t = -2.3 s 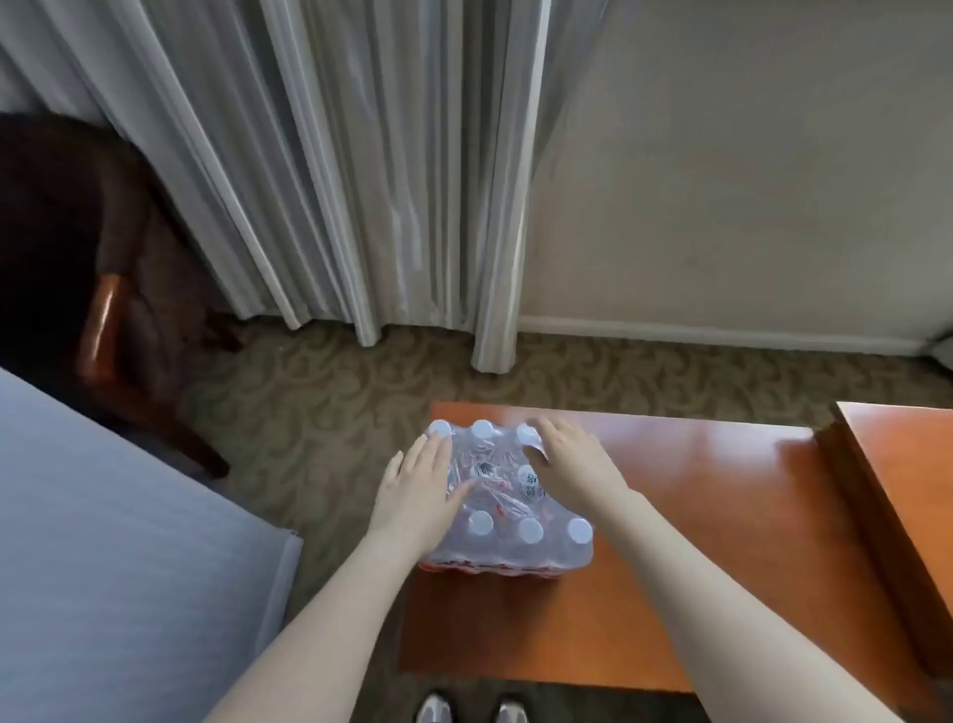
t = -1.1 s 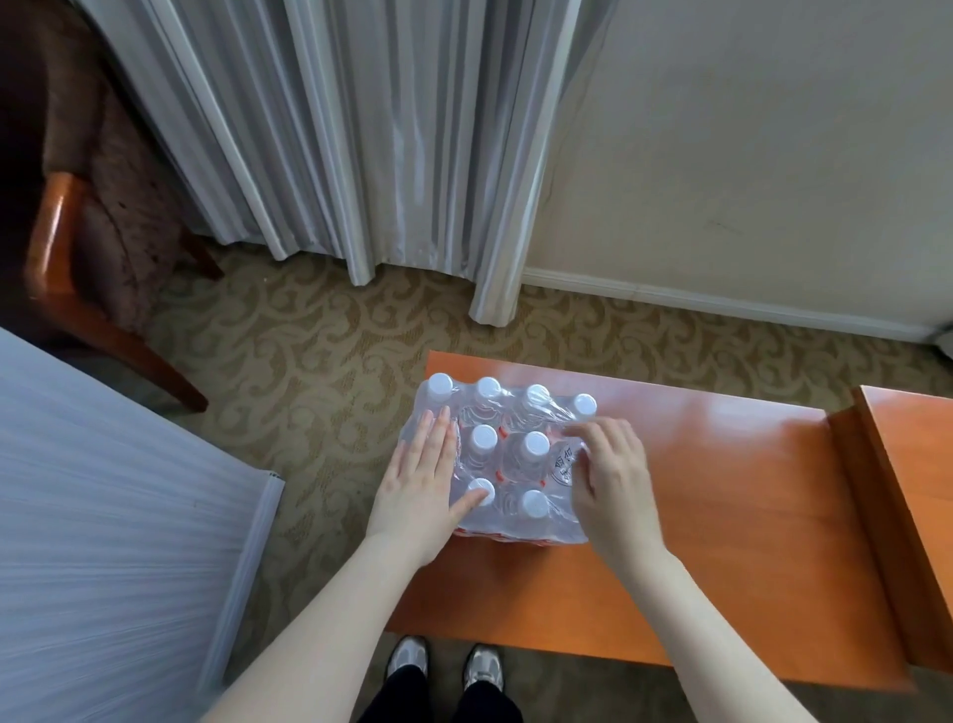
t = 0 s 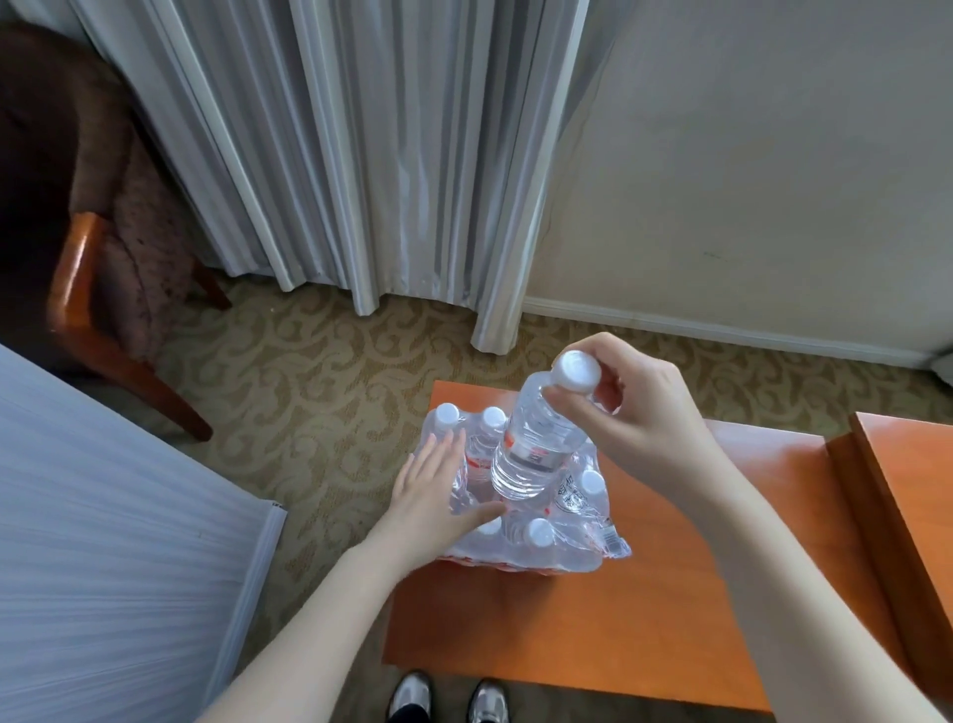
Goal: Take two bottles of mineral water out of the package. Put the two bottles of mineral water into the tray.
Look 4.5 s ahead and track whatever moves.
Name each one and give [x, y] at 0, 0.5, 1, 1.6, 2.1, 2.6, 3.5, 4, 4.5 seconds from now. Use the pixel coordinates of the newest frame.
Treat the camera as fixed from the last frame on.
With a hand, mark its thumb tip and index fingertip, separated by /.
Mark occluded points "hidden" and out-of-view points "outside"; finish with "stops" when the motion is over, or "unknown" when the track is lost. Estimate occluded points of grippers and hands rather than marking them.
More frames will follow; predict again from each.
clear water bottle with white cap: [541, 432] [512, 438] [421, 445] [412, 450] [473, 412] [908, 355] hidden hidden hidden
clear water bottle with white cap: hidden hidden [524, 482] [527, 479] [623, 389] outside hidden hidden hidden
left hand: [507, 499]/[459, 423] [552, 421]/[558, 414] [459, 393]/[452, 388] [451, 396]/[440, 393] [532, 335]/[512, 347] outside/[894, 275] unknown
right hand: [544, 391]/[562, 384] [485, 416]/[509, 385] [521, 501]/[542, 463] [524, 471]/[550, 470] [617, 311]/[624, 311] outside unknown

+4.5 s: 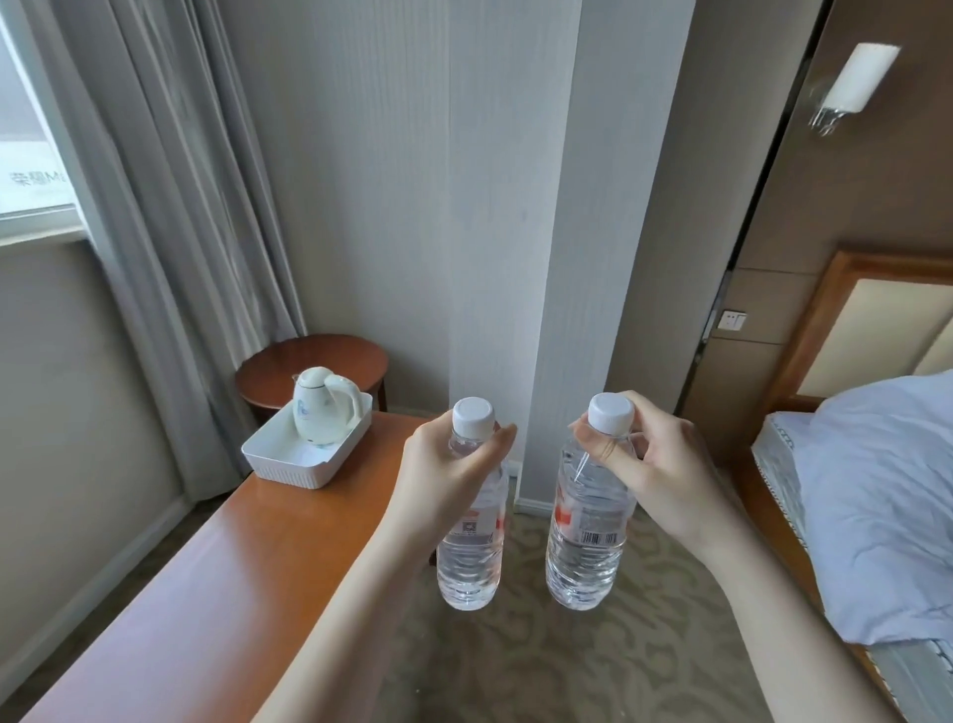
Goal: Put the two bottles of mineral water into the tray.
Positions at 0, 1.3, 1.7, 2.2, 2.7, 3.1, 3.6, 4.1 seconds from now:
clear water bottle with white cap: [471, 511] [383, 385] [391, 413] [392, 427] [390, 424] [391, 423] [373, 404] [308, 378]
clear water bottle with white cap: [593, 508] [403, 364] [400, 393] [398, 408] [397, 408] [398, 409] [388, 394] [320, 364]
left hand: [509, 427]/[493, 447] [389, 365]/[381, 370] [397, 394]/[376, 403] [396, 410]/[374, 419] [404, 409]/[364, 422] [409, 429]/[391, 426] [361, 389]/[349, 395] [297, 355]/[283, 359]
right hand: [578, 427]/[584, 433] [388, 362]/[386, 358] [396, 398]/[383, 393] [393, 413]/[385, 407] [400, 413]/[385, 410] [400, 413]/[389, 405] [375, 393]/[370, 388] [305, 357]/[305, 350]

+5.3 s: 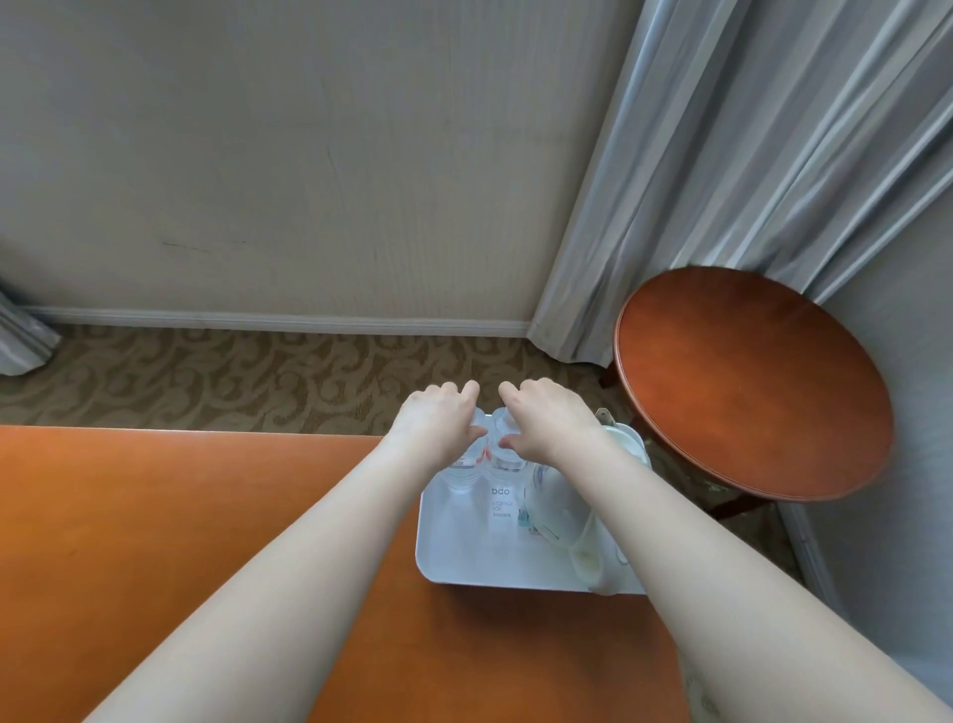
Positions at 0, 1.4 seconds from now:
left hand: [483, 417]/[463, 397] [479, 398]/[455, 402]
right hand: [500, 435]/[511, 399] [498, 400]/[522, 396]

